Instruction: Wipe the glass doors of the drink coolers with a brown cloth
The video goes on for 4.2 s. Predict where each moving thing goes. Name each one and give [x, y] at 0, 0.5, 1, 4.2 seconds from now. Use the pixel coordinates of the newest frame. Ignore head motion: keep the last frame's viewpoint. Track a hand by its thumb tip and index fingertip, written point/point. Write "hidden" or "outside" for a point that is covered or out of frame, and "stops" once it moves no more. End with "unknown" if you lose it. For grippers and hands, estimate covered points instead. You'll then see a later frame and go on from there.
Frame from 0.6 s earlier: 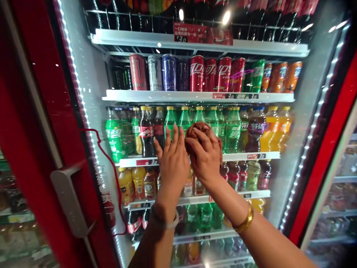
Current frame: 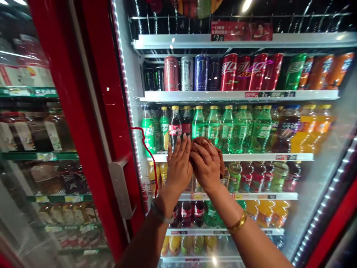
brown cloth: [206, 149] [173, 159] [117, 183] hidden
red-framed glass cooler door: [223, 153] [223, 153] [199, 170] hidden
left hand: [188, 158]/[191, 138] [160, 174]/[164, 152] [112, 194]/[104, 172] unknown
right hand: [195, 158]/[190, 152] [163, 171]/[159, 162] [114, 190]/[113, 183] unknown

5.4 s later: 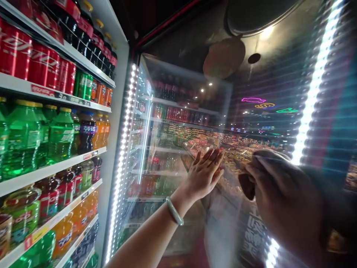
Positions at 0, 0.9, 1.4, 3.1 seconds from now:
brown cloth: [262, 170] [241, 102] [225, 88] hidden
left hand: [220, 173]/[224, 154] [224, 101]/[232, 83] [213, 88]/[219, 72] [169, 106]/[170, 99]
right hand: [251, 180]/[245, 165] [231, 106]/[234, 89] [223, 88]/[221, 73] unknown

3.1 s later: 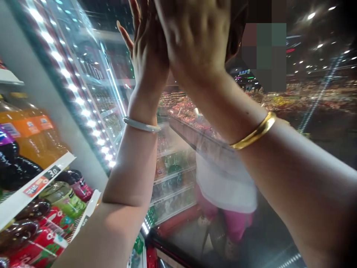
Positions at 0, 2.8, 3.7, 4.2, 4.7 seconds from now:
brown cloth: hidden [176, 124] [234, 108] [317, 93] outside
left hand: [157, 21]/outside [161, 144]/[149, 125] [209, 134]/[202, 102] [269, 128]/[266, 82] [329, 125]/[347, 61]

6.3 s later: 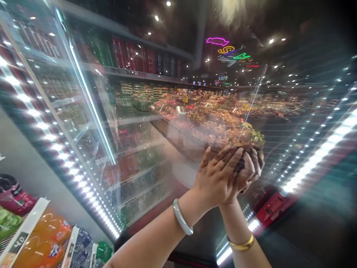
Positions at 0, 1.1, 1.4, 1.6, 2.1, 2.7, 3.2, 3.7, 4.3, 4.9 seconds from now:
brown cloth: hidden [196, 151] [177, 164] [180, 159] [165, 161] [147, 162] [125, 170] [124, 180] [138, 186] [154, 192]
left hand: [230, 173]/[238, 153] [185, 163]/[188, 146] [169, 176]/[167, 162] [170, 169]/[170, 154] [157, 173]/[155, 158] [139, 171]/[137, 157] [120, 177]/[113, 166] [118, 188]/[112, 177] [134, 194]/[129, 184] [151, 196]/[146, 191]

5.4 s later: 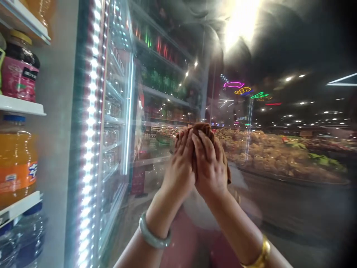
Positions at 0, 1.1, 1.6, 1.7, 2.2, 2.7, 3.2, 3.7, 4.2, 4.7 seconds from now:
brown cloth: [205, 145] [295, 132] outside [349, 175] [332, 149] [275, 164] [245, 191] [207, 206] [165, 214] [135, 216]
left hand: [196, 151]/[198, 128] [269, 144]/[276, 123] [347, 170]/[353, 143] [338, 195]/[348, 171] [307, 166]/[315, 143] [254, 190]/[259, 163] [227, 215]/[231, 186] [192, 233]/[198, 204] [153, 242]/[154, 208] unknown
right hand: [198, 151]/[197, 133] [275, 145]/[291, 122] [343, 167]/outside [341, 193]/outside [314, 163]/[334, 143] [259, 176]/[264, 156] [230, 201]/[235, 181] [195, 216]/[198, 198] [155, 222]/[153, 205] [126, 228]/[120, 213]

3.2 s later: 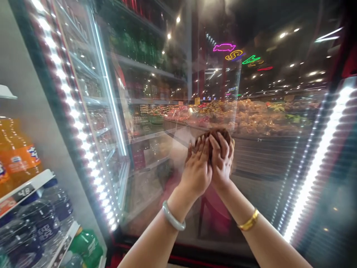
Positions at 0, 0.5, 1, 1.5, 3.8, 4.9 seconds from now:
brown cloth: [216, 143] [190, 159] [160, 170] [137, 176] [260, 220] [212, 196]
left hand: [204, 162]/[207, 142] [181, 178]/[184, 159] [154, 189]/[150, 168] unknown
right hand: [207, 152]/[210, 137] [183, 167]/[183, 154] [153, 177]/[149, 165] [132, 185]/[125, 176] [245, 235]/[257, 224] [203, 213]/[202, 198]

